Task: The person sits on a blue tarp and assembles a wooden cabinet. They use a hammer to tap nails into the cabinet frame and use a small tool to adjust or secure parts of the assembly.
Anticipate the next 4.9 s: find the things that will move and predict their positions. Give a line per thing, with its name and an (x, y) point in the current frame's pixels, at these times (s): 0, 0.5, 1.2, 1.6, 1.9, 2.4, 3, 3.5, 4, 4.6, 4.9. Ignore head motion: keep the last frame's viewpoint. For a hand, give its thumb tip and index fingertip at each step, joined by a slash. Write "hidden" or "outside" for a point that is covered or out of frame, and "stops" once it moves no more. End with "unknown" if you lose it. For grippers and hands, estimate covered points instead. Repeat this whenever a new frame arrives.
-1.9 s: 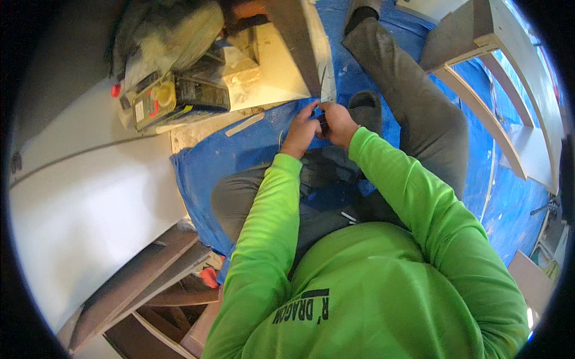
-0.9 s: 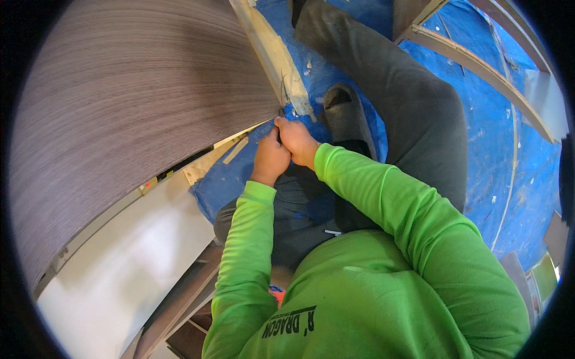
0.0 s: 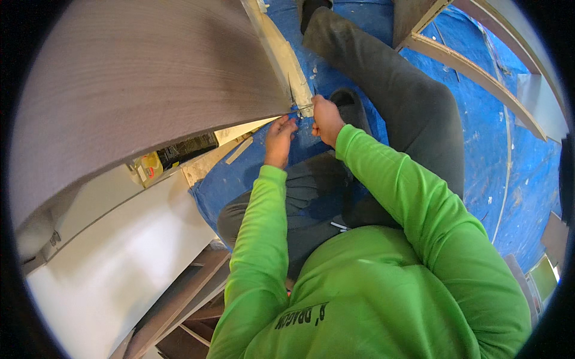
flat metal blade: (303, 109) (343, 70) (335, 62) (336, 64) (333, 57) (335, 59) (336, 61) (337, 61) (338, 61) (351, 78) (344, 65)
left hand: (291, 121)/(290, 117) (294, 112)/(295, 116) (291, 113)/(292, 114) (289, 110)/(296, 112) (289, 114)/(288, 111) (289, 124)/(282, 121) (285, 116)/(286, 114) (287, 113)/(291, 109) (294, 112)/(295, 113) (292, 116)/(286, 113) (299, 120)/(289, 113)
right hand: (315, 97)/(309, 109) (350, 79)/(348, 87) (345, 71)/(337, 74) stops

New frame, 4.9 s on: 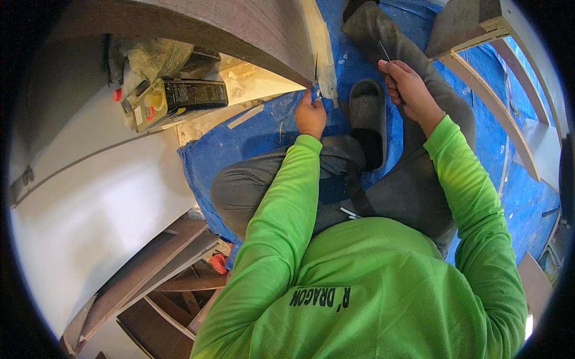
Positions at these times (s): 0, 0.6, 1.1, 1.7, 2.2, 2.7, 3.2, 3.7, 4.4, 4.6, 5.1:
flat metal blade: (386, 57) (342, 78) (338, 79) (336, 82) (340, 77) (333, 77) (461, 85) (458, 82) (321, 121) (307, 109) (309, 105)
left hand: (318, 99)/(308, 90) (309, 97)/(300, 85) (310, 99)/(303, 89) (307, 100)/(302, 90) (308, 101)/(304, 90) (305, 101)/(300, 92) (314, 90)/(314, 88) (315, 89)/(318, 89) (303, 101)/(303, 99) (307, 122)/(301, 105) (306, 112)/(301, 98)
right hand: (382, 62)/(388, 74) (345, 65)/(337, 73) (333, 76)/(330, 78) (330, 82)/(328, 83) (334, 75)/(331, 77) (314, 91)/(320, 86) (462, 85)/(455, 83) (461, 81)/(452, 78) (320, 116)/(319, 119) (308, 134)/(303, 121) (306, 106)/(305, 105)

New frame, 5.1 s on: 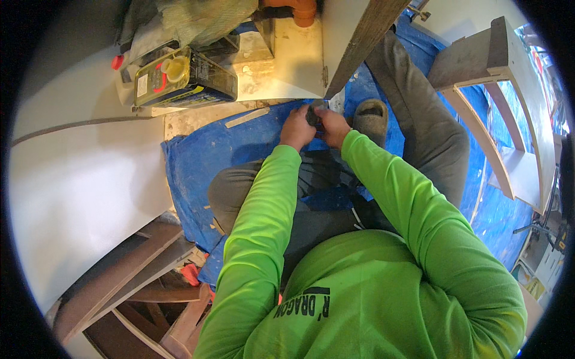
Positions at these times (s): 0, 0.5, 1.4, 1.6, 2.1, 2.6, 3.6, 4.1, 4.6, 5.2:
left hand: (312, 121)/(308, 107) (310, 124)/(306, 110) (311, 125)/(302, 118) (311, 124)/(302, 114) (312, 123)/(304, 113) (311, 121)/(301, 110) (319, 123)/(304, 116) stops
right hand: (311, 116)/(309, 115) (310, 111)/(306, 113) (312, 107)/(306, 107) stops

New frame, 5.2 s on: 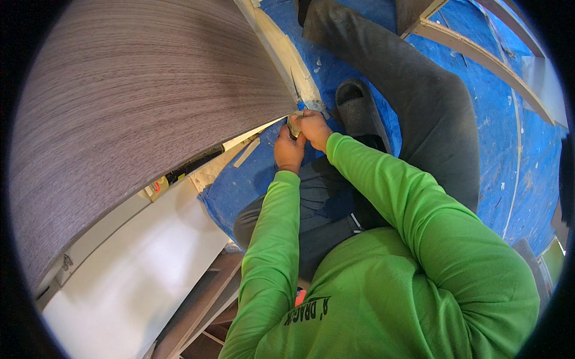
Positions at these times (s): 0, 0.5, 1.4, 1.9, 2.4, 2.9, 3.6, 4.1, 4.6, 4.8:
flat metal blade: (295, 124) (302, 122) (440, 83) (431, 75) (452, 19) outside hidden hidden hidden hidden
left hand: (307, 130)/(290, 128) (312, 129)/(296, 127) (304, 103)/(308, 103) (304, 105)/(306, 107) (323, 135)/(323, 134) (212, 259)/(214, 250) unknown
right hand: (291, 116)/(289, 118) (299, 118)/(299, 120) (451, 71)/(442, 65) (446, 81)/(446, 81) unknown

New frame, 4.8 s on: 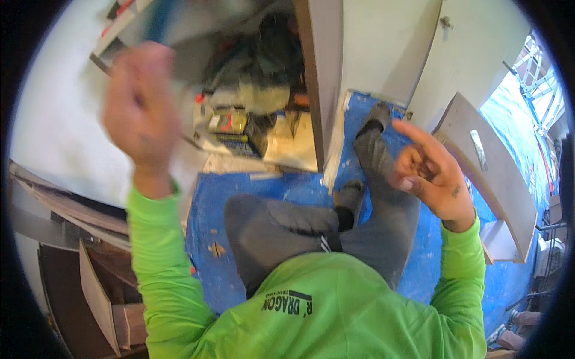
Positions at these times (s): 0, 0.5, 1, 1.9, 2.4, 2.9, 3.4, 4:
claw hammer with teal handle: (160, 25) (387, 180) (351, 188) (351, 188) (371, 188) (337, 201) (325, 203) (337, 203)
left hand: (148, 56)/(151, 53) (323, 202)/(324, 198) (315, 175)/(317, 167) (312, 175)/(315, 168) (319, 177)/(324, 176) (314, 176)/(320, 177) (313, 178)/(319, 178) (314, 175)/(318, 171)
right hand: (412, 164)/(399, 126) (367, 175)/(369, 181) (340, 191)/(343, 190) (344, 190)/(346, 190) (366, 187)/(370, 188) (335, 189)/(332, 190) (326, 191)/(323, 192) (333, 203)/(336, 205)

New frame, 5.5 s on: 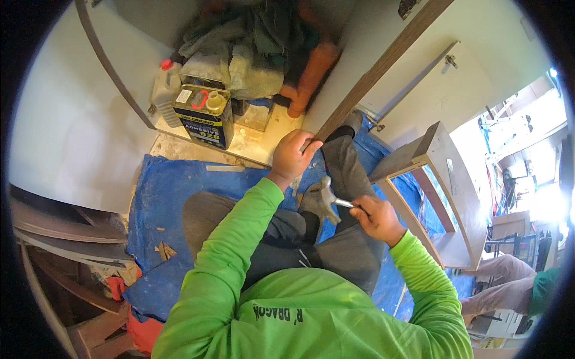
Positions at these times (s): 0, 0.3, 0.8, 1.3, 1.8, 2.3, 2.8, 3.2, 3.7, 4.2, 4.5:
claw hammer with teal handle: (352, 206) (344, 196) (330, 194) (316, 193) (319, 188) (349, 190) (348, 189) stops
left hand: (317, 140)/(311, 137) (313, 141)/(305, 133) (332, 119)/(313, 94) (314, 117)/(295, 92) (325, 118)/(303, 89) (282, 174)/(278, 164) (285, 176)/(282, 171) (289, 174)/(284, 171) (290, 175)/(285, 171) (295, 174)/(289, 179) (296, 174)/(289, 180)
right hand: (353, 212)/(356, 207) (346, 204)/(352, 199) (323, 201)/(325, 198) (311, 198)/(310, 197) (312, 197)/(313, 195) (343, 191)/(344, 191) (341, 187)/(344, 188) (339, 185)/(344, 186) (337, 189)/(343, 190) stops

